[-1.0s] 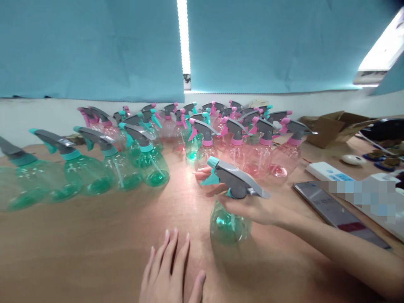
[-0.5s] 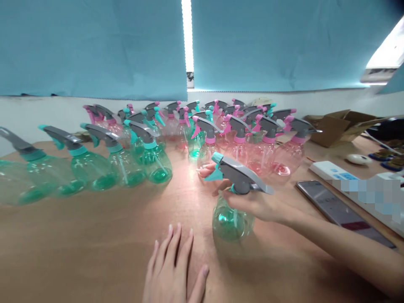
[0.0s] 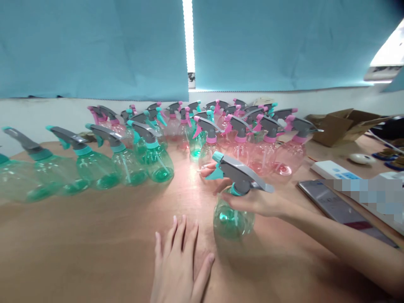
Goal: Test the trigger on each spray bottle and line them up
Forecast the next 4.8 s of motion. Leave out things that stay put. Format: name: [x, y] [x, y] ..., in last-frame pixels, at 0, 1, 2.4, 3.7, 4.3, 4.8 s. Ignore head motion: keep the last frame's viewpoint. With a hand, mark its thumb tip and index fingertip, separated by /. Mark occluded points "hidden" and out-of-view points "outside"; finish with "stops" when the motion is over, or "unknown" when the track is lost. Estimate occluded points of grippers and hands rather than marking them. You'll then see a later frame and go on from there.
right hand: [225, 198]/[201, 175] [229, 197]/[218, 192] [223, 190]/[222, 190] [224, 192]/[220, 194] [225, 193]/[224, 194] [227, 191]/[228, 193]

